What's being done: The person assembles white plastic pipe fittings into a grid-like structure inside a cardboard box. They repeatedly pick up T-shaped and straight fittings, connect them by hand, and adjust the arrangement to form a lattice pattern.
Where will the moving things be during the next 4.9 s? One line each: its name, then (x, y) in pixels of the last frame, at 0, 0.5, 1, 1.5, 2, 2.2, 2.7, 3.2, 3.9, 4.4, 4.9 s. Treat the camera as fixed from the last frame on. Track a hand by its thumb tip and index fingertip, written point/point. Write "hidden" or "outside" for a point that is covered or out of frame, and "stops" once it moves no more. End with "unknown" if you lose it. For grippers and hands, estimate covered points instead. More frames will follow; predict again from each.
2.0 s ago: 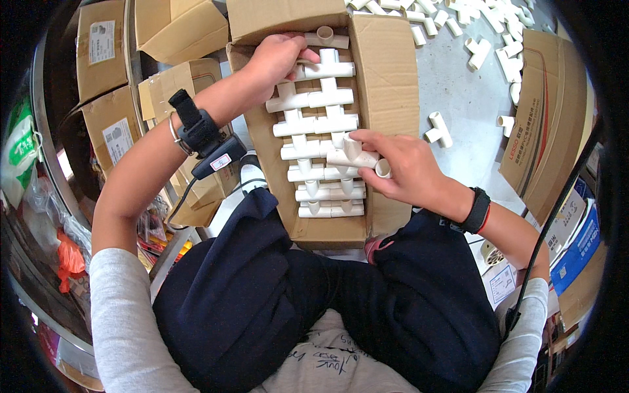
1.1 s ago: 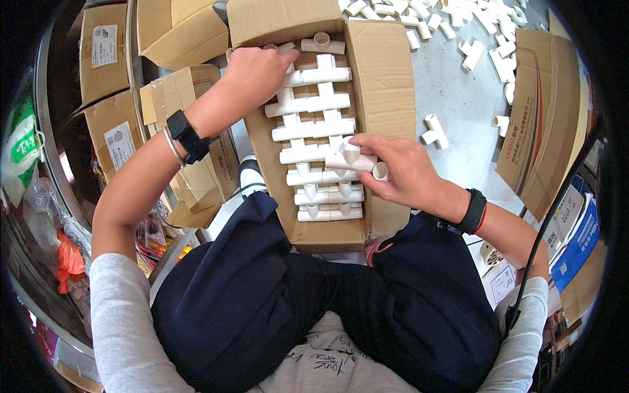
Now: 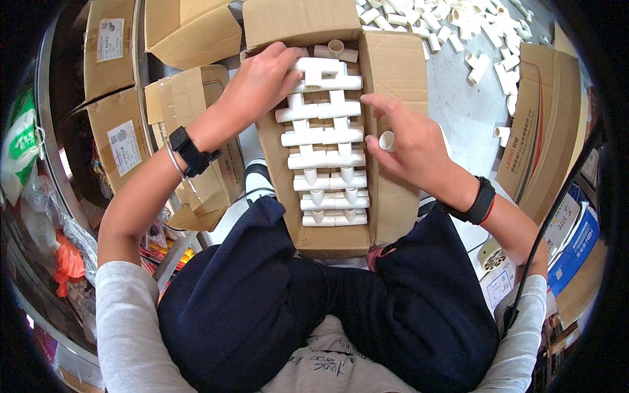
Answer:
white plastic tee fitting: (316, 69) (312, 64) (311, 64) (305, 68) (313, 67) (313, 67) (314, 66) (313, 65) (313, 64) (311, 63) (296, 68)
white plastic tee fitting: (388, 141) (387, 154) (346, 71) (312, 71) hidden hidden hidden hidden (363, 95) (368, 93) hidden
white plastic tee fitting: (341, 81) (341, 81) (341, 81) (341, 80) (341, 79) (342, 77) (344, 72) (349, 76) (357, 82) (344, 83) (328, 85)
left hand: (299, 73)/(301, 54) (297, 74)/(294, 56) (284, 78)/(278, 65) (280, 95)/(273, 89) (279, 96)/(272, 94) (279, 94)/(272, 92) stops
right hand: (375, 137)/(364, 98) (375, 152)/(365, 118) (352, 74)/(352, 69) (328, 72)/(329, 69) (355, 107)/(349, 95) (350, 103)/(336, 80) (347, 93)/(344, 86) (325, 82)/(326, 77) (325, 81)/(328, 72) (325, 77)/(330, 72) (311, 61)/(318, 57)

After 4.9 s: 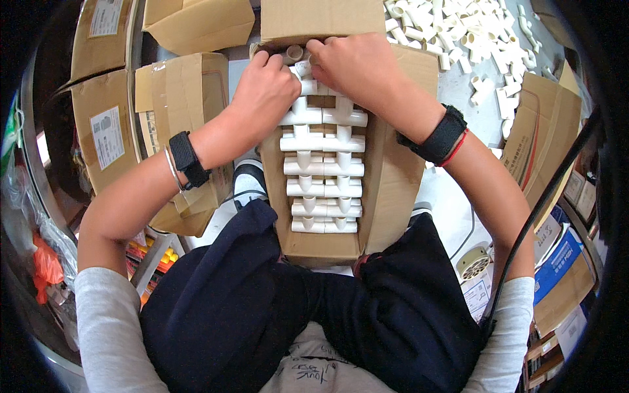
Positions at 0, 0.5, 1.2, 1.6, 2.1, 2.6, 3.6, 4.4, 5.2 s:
white plastic tee fitting: (305, 68) (313, 63) (345, 57) (338, 66) (324, 67) stops
white plastic tee fitting: (307, 87) (308, 86) (319, 88) (319, 88) (308, 85) (308, 85) (308, 84) (308, 81) (306, 74)
left hand: (278, 90)/(274, 90) (274, 90)/(280, 89) (316, 72)/(318, 49) (313, 71)/(325, 56) (292, 92)/(287, 72) (286, 96)/(294, 63) (285, 86)/(312, 62) (286, 78)/(315, 57) (282, 93)/(303, 76)
right hand: (321, 63)/(329, 60) (334, 60)/(341, 53) (365, 98)/(367, 90) (372, 90)/(370, 76) (362, 97)/(369, 96) (368, 94)/(372, 98) (365, 95)/(378, 98) (366, 94)/(372, 101) (363, 97)/(370, 99)

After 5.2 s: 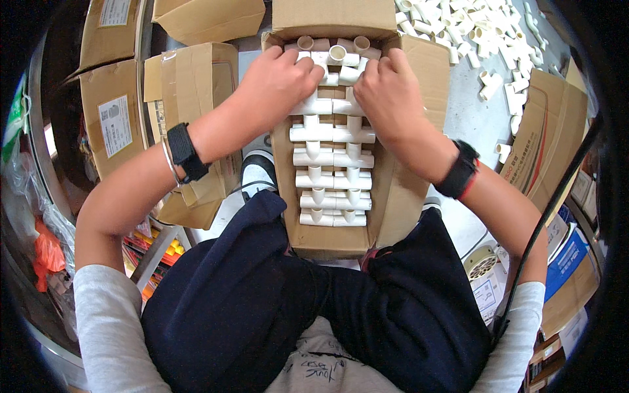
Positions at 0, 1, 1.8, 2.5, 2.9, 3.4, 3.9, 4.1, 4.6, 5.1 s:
white plastic tee fitting: (339, 57) (339, 57) (333, 55) (373, 43) hidden hidden hidden hidden hidden (396, 109)
left hand: (292, 84)/(313, 66) (302, 65)/(309, 56) (299, 73)/(301, 69) (325, 70)/(330, 58) (320, 71)/(322, 72) (324, 70)/(324, 72) (325, 70)/(325, 72) (326, 73)/(329, 69) (337, 73)/(339, 71) (343, 72)/(344, 72)
right hand: (373, 89)/(380, 91) (458, 87)/(458, 80) (352, 63)/(352, 45) (390, 32)/(368, 20) (384, 82)/(386, 85) (384, 84)/(388, 89) (383, 81)/(387, 83) (383, 82)/(386, 84) (383, 115)/(396, 99) (407, 123)/(396, 78)

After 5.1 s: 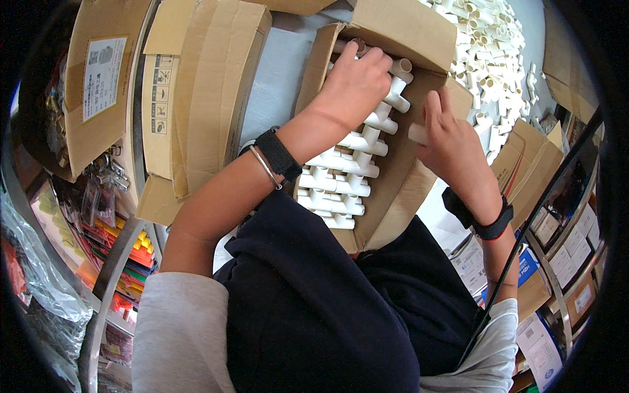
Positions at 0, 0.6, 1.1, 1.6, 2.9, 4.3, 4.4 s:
white plastic tee fitting: (419, 134) (399, 76) (370, 68) (379, 70) (373, 69) (393, 76) (393, 76)
white plastic tee fitting: (395, 96) (383, 94) (383, 94) (387, 93) (383, 92) (394, 99) (394, 99)
left hand: (372, 82)/(371, 82) (347, 71)/(355, 54) (334, 75)/(334, 63) (332, 66)/(334, 63) (330, 66)/(334, 59) (372, 67)/(375, 64) (371, 67)/(375, 64)
right hand: (420, 146)/(427, 107) (398, 88)/(401, 63) (379, 79)/(379, 62) (408, 108)/(412, 104) (391, 81)/(389, 63) (404, 117)/(410, 104) (404, 117)/(410, 105)

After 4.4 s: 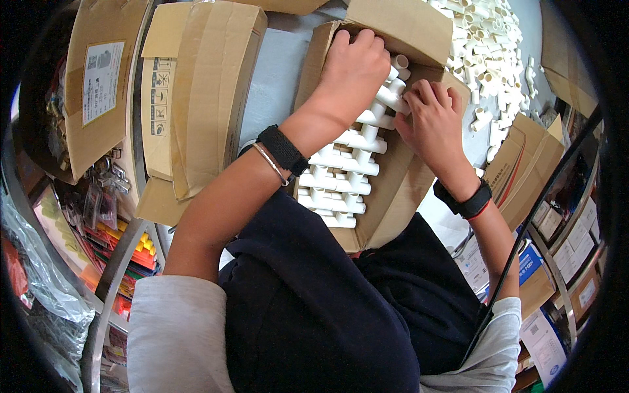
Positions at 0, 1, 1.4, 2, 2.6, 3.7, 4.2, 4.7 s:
right hand: (402, 114)/(409, 101) (404, 113)/(409, 99) (407, 100)/(409, 95) (403, 104)/(408, 95) stops

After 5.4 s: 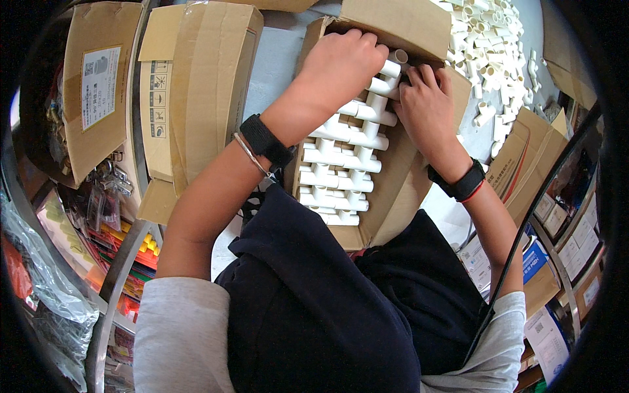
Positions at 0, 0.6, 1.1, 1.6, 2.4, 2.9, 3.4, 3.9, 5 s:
white plastic tee fitting: (389, 69) (389, 69) (404, 71) (391, 101) (387, 110) (438, 84) (402, 74) (420, 71) (425, 77)
white plastic tee fitting: hidden hidden (359, 76) (355, 73) (358, 77) hidden hidden hidden (331, 71)
left hand: (364, 68)/(372, 54) (367, 67)/(383, 48) (347, 70)/(359, 49) (328, 65)/(331, 59) (333, 66)/(337, 59) (362, 74)/(363, 72) (359, 74)/(358, 70) (365, 79)/(365, 75) (375, 77)/(371, 77)
right hand: (401, 103)/(409, 93) (394, 78)/(401, 62) (410, 89)/(418, 70) (401, 112)/(405, 86) (401, 117)/(400, 95) (433, 98)/(436, 76) (406, 88)/(415, 81) (421, 84)/(424, 72) (426, 91)/(427, 73)

